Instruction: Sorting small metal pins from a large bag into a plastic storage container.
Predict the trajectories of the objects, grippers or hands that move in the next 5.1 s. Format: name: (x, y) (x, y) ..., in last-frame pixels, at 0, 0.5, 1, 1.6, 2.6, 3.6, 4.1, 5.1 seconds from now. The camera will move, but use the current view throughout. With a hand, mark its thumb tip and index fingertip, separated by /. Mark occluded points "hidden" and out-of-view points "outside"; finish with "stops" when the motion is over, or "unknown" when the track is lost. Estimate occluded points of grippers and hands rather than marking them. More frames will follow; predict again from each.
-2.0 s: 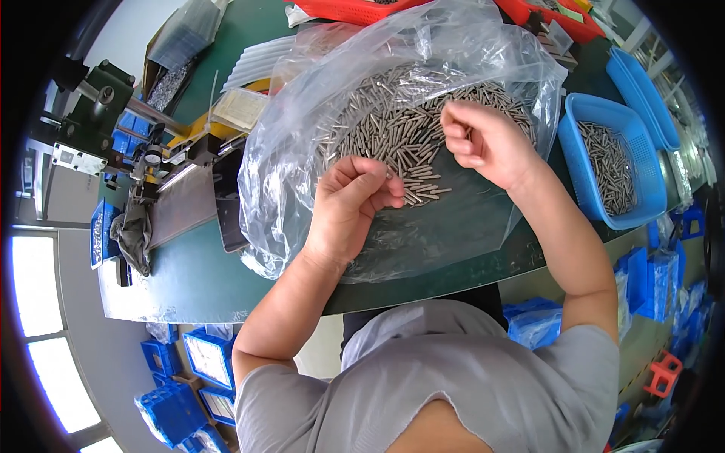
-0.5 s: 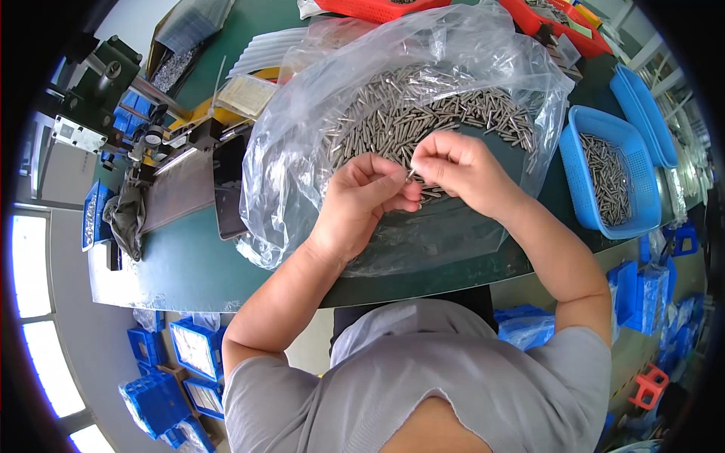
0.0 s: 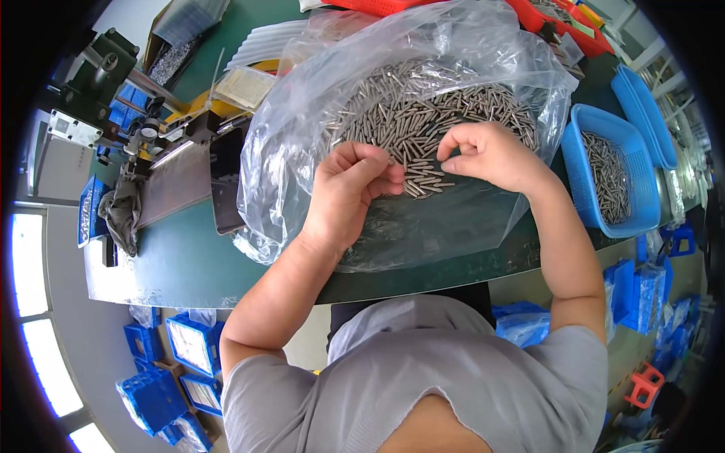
small metal ring gauge: (391, 161) (397, 166) (414, 178) (386, 156) (410, 174) (415, 167) (402, 154) (408, 168)
small metal pin: (436, 172) (433, 153) (415, 173) hidden hidden hidden hidden hidden
left hand: (378, 155)/(386, 157) (387, 157)/(391, 158) (404, 171)/(408, 173) (375, 150)/(378, 152) (402, 167)/(406, 167) (402, 162)/(405, 162) (388, 152)/(390, 152) (398, 163)/(401, 163)
right hand: (448, 165)/(447, 158) (442, 155)/(444, 151) (425, 174)/(428, 172) (440, 130)/(435, 139) (428, 153)/(415, 154) (425, 164)/(420, 161) (615, 137)/(616, 132) (439, 146)/(436, 147)

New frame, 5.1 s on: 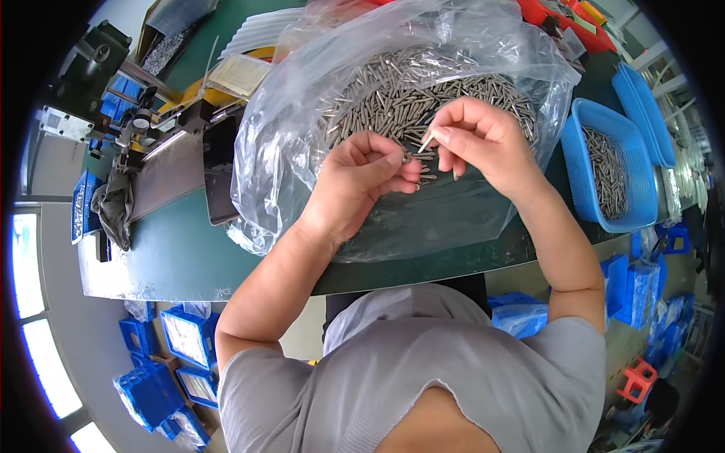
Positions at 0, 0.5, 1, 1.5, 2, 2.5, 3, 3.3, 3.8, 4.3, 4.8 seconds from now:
small metal pin: (426, 143) (411, 156) hidden hidden hidden hidden hidden hidden hidden hidden hidden
small metal pin: hidden hidden hidden hidden hidden hidden (434, 139) (433, 134) (415, 156) (415, 159) hidden
left hand: (396, 152)/(399, 152) (399, 153)/(401, 155) (383, 144)/(389, 146) (384, 145)/(390, 146) (399, 155)/(401, 155) (393, 150)/(397, 153) (381, 142)/(388, 144) (388, 146)/(393, 147) (400, 155)/(403, 156) unknown
right hand: (439, 135)/(435, 136) (419, 152)/(416, 148) (460, 113)/(452, 112) (445, 153)/(446, 143) (430, 141)/(425, 142) (431, 128)/(428, 133) (450, 144)/(448, 133) (444, 135)/(447, 130) (427, 147)/(435, 143) (430, 149)/(439, 147) (414, 148)/(419, 153)

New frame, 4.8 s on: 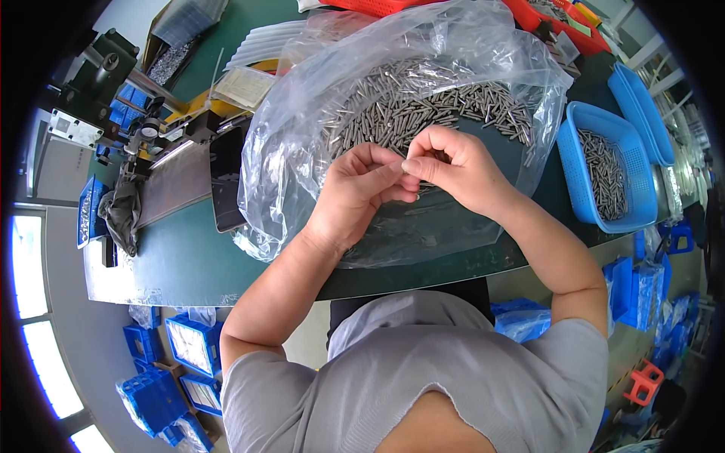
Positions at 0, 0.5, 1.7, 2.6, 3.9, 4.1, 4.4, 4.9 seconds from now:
small metal ring gauge: (404, 170) (387, 156) (405, 170) (384, 157) (407, 170) (405, 168) (397, 160) (392, 160)
small metal pin: hidden hidden hidden hidden (409, 167) (432, 144) (463, 113) hidden
left hand: (396, 163)/(401, 165) (377, 149)/(382, 152) (397, 163)/(401, 165) (373, 151)/(380, 153) (399, 167)/(404, 165) (395, 159)/(401, 159) (385, 154)/(391, 154) (381, 151)/(388, 152)
right hand: (411, 157)/(416, 161) (432, 168)/(428, 157) (428, 168)/(431, 163) (432, 149)/(428, 150) (416, 162)/(417, 173) (415, 156)/(414, 165) (463, 101)/(460, 105) (437, 161)/(437, 150)

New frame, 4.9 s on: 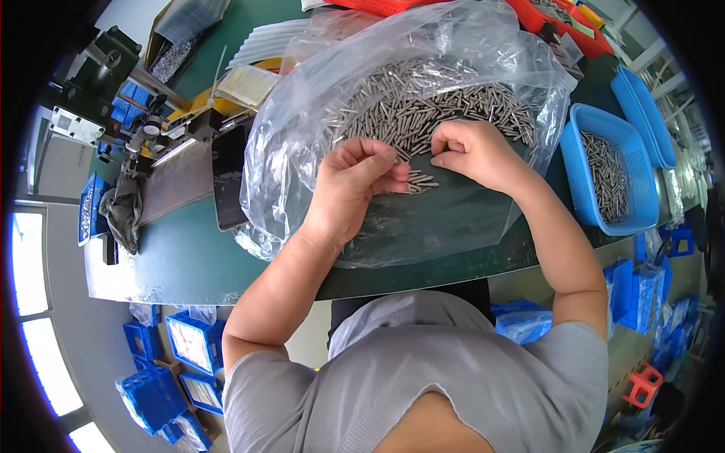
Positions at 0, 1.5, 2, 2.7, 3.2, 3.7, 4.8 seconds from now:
small metal ring gauge: (398, 160) hidden (399, 161) (405, 161) (415, 172) (405, 166) (380, 145)
small metal pin: hidden hidden (435, 147) (426, 144) (418, 169) (426, 149) hidden
right hand: (443, 161)/(442, 150) (450, 117)/(449, 129) (445, 149)/(445, 140) (438, 141)/(438, 143) (422, 166)/(427, 167) (446, 138)/(455, 138) (436, 157)/(430, 145)

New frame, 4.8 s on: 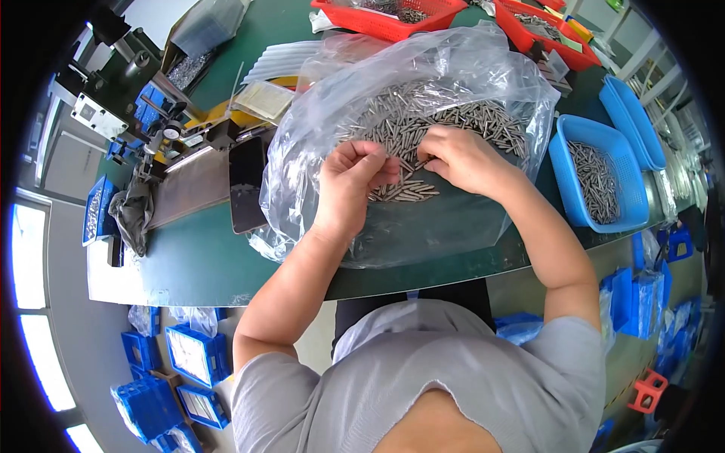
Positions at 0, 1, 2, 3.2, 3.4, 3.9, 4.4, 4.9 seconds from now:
small metal ring gauge: (385, 155) (410, 175) (394, 164) (395, 167) (382, 155) (386, 158) (409, 172) (407, 173)
small metal pin: hidden hidden (422, 166) (425, 143) (461, 127) hidden hidden hidden
left hand: (377, 149)/(382, 151) (404, 170)/(408, 171) (385, 159)/(391, 159) (387, 160)/(391, 160) (376, 153)/(380, 153) (378, 153)/(381, 154) (399, 167)/(405, 167) (398, 166)/(404, 167)
right hand: (434, 167)/(429, 157) (435, 173)/(434, 170) (430, 162)/(432, 154) (441, 133)/(437, 140) (456, 113)/(444, 117) (424, 170)/(426, 163) (432, 154)/(428, 154) (418, 168)/(416, 170)

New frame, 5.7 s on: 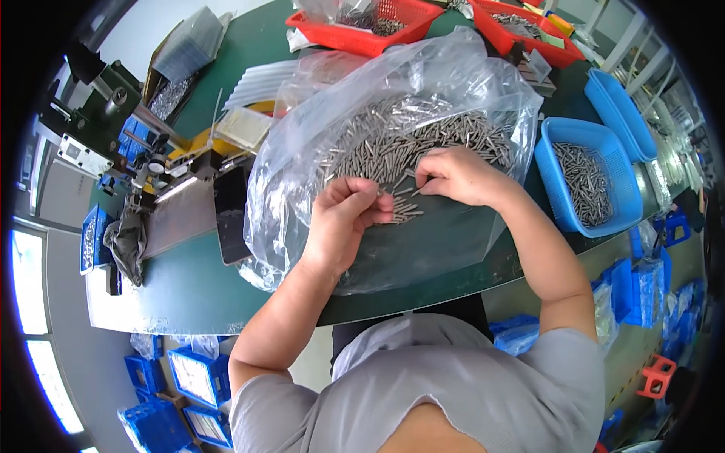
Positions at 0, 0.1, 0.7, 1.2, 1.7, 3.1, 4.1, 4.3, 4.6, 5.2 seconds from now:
small metal ring gauge: (378, 193) (377, 191) (389, 202) (391, 203) (382, 197) (389, 206) (379, 190) (386, 194) (387, 195) (391, 206)
small metal pin: (416, 193) (413, 185) (395, 194) (396, 197) hidden hidden hidden hidden hidden hidden
left hand: (369, 186)/(375, 187) (369, 187)/(375, 188) (380, 195)/(385, 193) (382, 197)/(387, 197) (374, 193)/(378, 194) (383, 199)/(386, 200) (370, 186)/(375, 186) (378, 189)/(382, 190) (381, 190)/(384, 190) (383, 200)/(387, 200)
right hand: (429, 189)/(428, 181) (426, 185)/(428, 177) (402, 185)/(406, 184) (403, 191)/(409, 192) (418, 161)/(420, 170) (396, 200)/(402, 201) (414, 185)/(414, 179) (415, 180)/(415, 179) (412, 193)/(417, 187) (404, 195)/(411, 191)

